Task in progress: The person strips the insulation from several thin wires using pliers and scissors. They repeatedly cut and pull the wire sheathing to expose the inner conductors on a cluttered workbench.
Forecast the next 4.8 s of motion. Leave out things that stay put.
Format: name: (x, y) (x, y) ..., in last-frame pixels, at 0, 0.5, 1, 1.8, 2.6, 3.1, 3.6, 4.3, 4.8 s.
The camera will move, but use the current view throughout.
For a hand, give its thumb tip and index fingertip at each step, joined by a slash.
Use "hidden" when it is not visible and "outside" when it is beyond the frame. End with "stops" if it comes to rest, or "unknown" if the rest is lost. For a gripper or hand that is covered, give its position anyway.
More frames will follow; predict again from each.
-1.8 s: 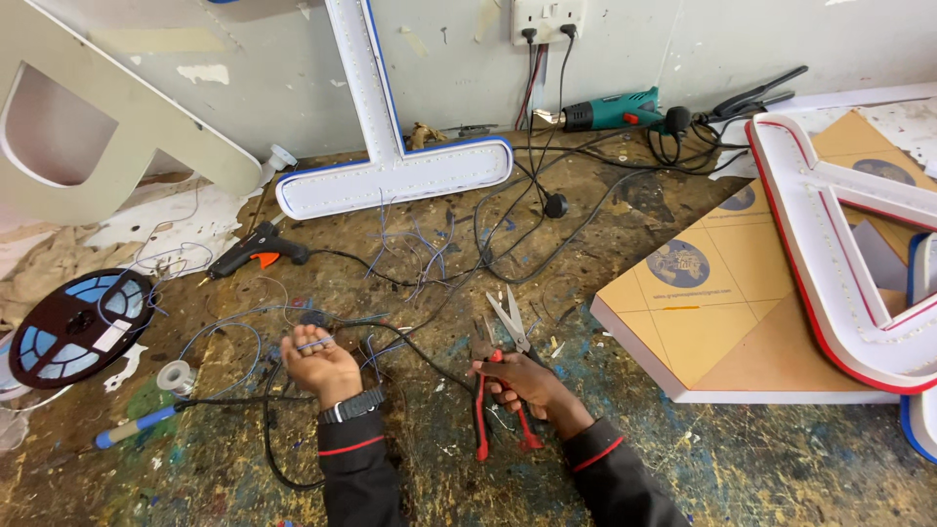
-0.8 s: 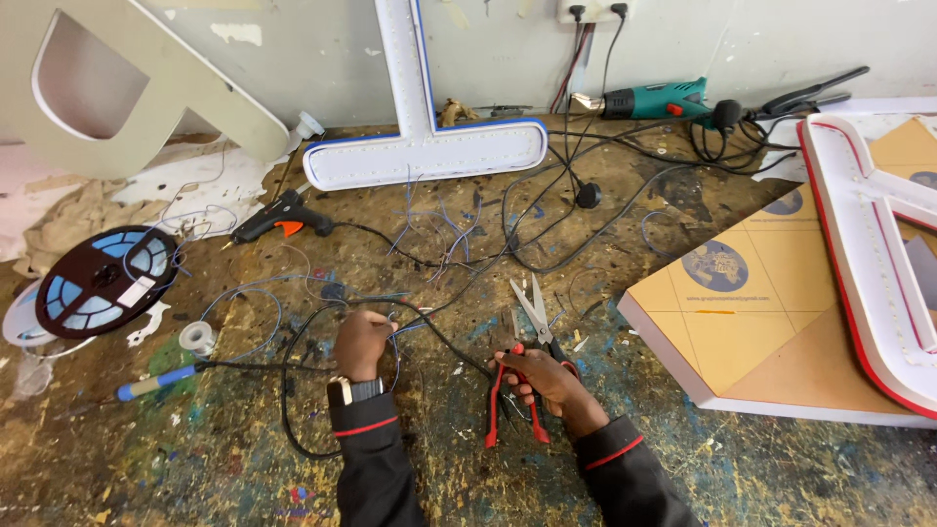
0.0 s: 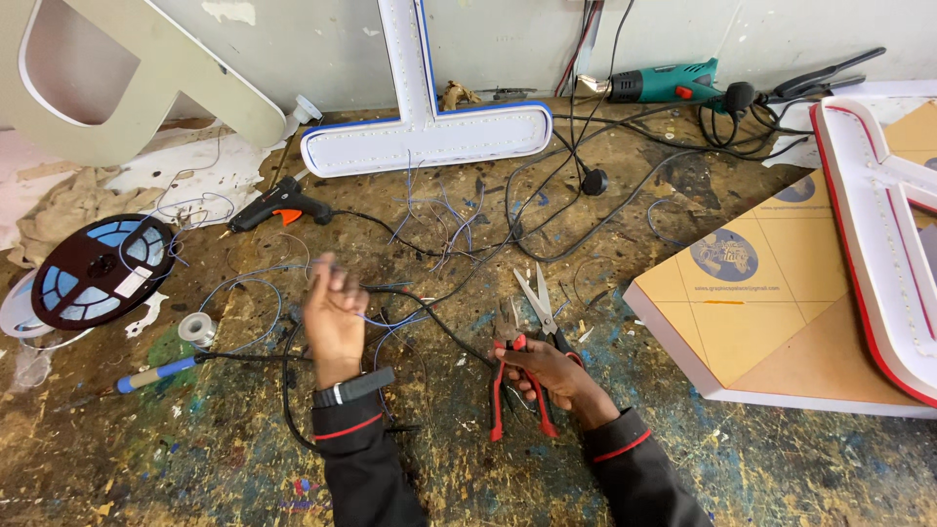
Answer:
red-handled pliers: (518, 366) (537, 334) (537, 332) (540, 336) (528, 328) (500, 275) (542, 312) (505, 344) (535, 288)
thin blue wire piece: (334, 272) (426, 318) (438, 328) (430, 334) (448, 292) (410, 270) (415, 275) (409, 274) (417, 265)
left hand: (322, 266)/(331, 255) (526, 293)/(528, 291) (528, 296)/(526, 298) (530, 301)/(531, 294) (475, 286)/(506, 281) (422, 267)/(428, 265) (426, 272)/(435, 270) (453, 288)/(472, 290) (458, 268)/(474, 272)
right hand: (495, 352)/(503, 359) (523, 317)/(517, 321) (523, 321)/(517, 332) (524, 327)/(529, 345) (506, 329)/(526, 333) (488, 279)/(506, 282) (532, 301)/(542, 315) (489, 334)/(503, 353) (517, 289)/(533, 294)

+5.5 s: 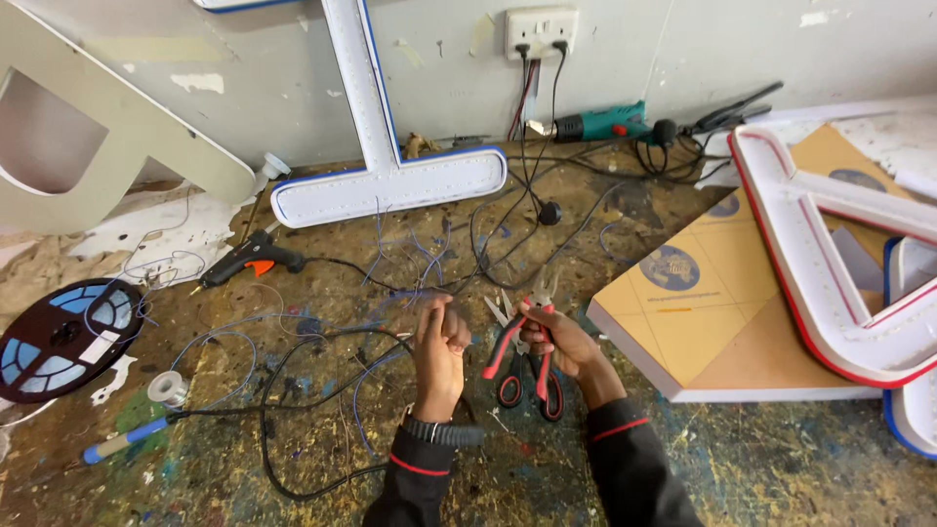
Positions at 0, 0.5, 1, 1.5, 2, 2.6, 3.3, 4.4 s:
red-handled pliers: (533, 325) (536, 330) (532, 330) (486, 371) (490, 367) (490, 361) (490, 351) (628, 323)
thin blue wire piece: (419, 294) (488, 344) (476, 318) (403, 297) (435, 280) (438, 278) (418, 290) (473, 295)
left hand: (438, 303)/(448, 308) (483, 349)/(473, 361) (472, 326)/(483, 328) (430, 306)/(433, 298) (451, 315)/(455, 304) (452, 312)/(460, 306) (429, 319)/(445, 313) (475, 311)/(477, 313)
right hand: (519, 302)/(528, 316) (519, 302)/(509, 316) (513, 307)/(508, 312) (458, 361)/(454, 363) (468, 351)/(473, 370) (471, 349)/(478, 380) (474, 352)/(492, 359) (637, 284)/(624, 311)

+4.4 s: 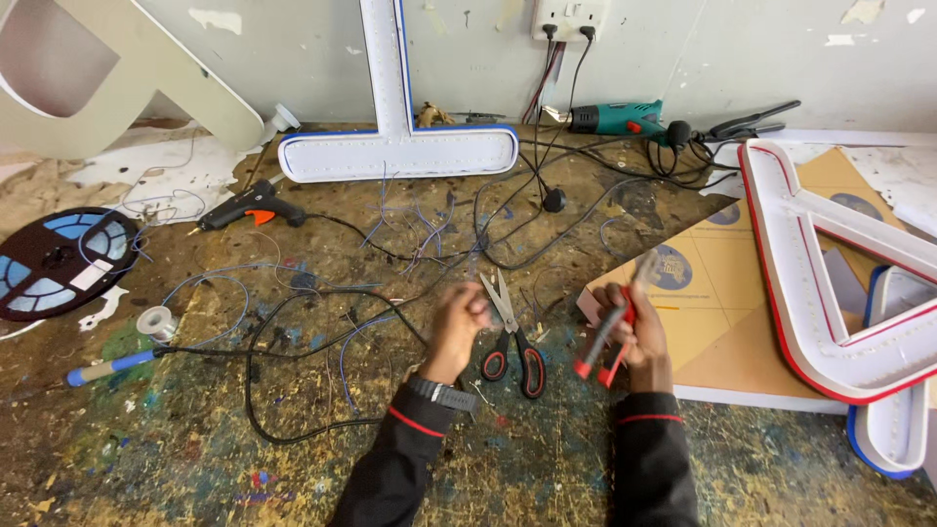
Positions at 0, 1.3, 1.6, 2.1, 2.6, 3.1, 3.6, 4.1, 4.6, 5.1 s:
red-handled pliers: (621, 315) (551, 327) (538, 325) (523, 332) (527, 334) (495, 350) (491, 355) (491, 355) (496, 352) (490, 345)
thin blue wire piece: hidden (361, 321) (379, 291) (441, 286) (456, 294) (428, 296) (434, 292) (440, 290) (446, 288) (415, 304)
left hand: (473, 285)/(475, 288) (347, 341)/(345, 347) (377, 284)/(376, 285) (443, 288)/(445, 283) (483, 308)/(484, 299) (461, 297)/(464, 288) (470, 305)/(476, 295) (476, 310)/(479, 296) (478, 307)/(482, 295) (444, 325)/(470, 300)
right hand: (635, 278)/(618, 303) (551, 308)/(539, 320) (529, 310)/(514, 318) (504, 322)/(508, 342) (509, 324)/(505, 345) (482, 345)/(468, 354) (479, 347)/(465, 365) (479, 347)/(471, 373) (486, 341)/(476, 373) (478, 348)/(484, 353)

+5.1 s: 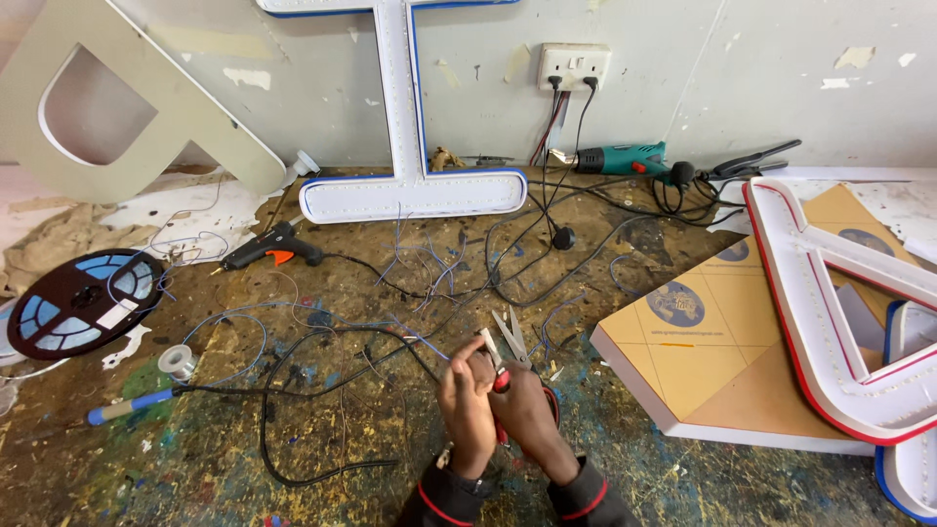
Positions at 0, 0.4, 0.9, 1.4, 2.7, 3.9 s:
red-handled pliers: (502, 385) (500, 308) (516, 337) (480, 375) (534, 302) (501, 362)
thin blue wire piece: (429, 344) (429, 285) (401, 296) (412, 295) (410, 293) (431, 304)
left hand: (457, 366)/(483, 341) (448, 275)/(462, 252) (398, 295)/(413, 295) (418, 307)/(431, 305) (410, 302)/(421, 299) (432, 313)/(445, 311)
right hand: (491, 388)/(497, 393) (477, 311)/(486, 318) (498, 325)/(503, 328) (466, 363)/(466, 379) (513, 294)/(525, 309) (477, 351)/(476, 351)

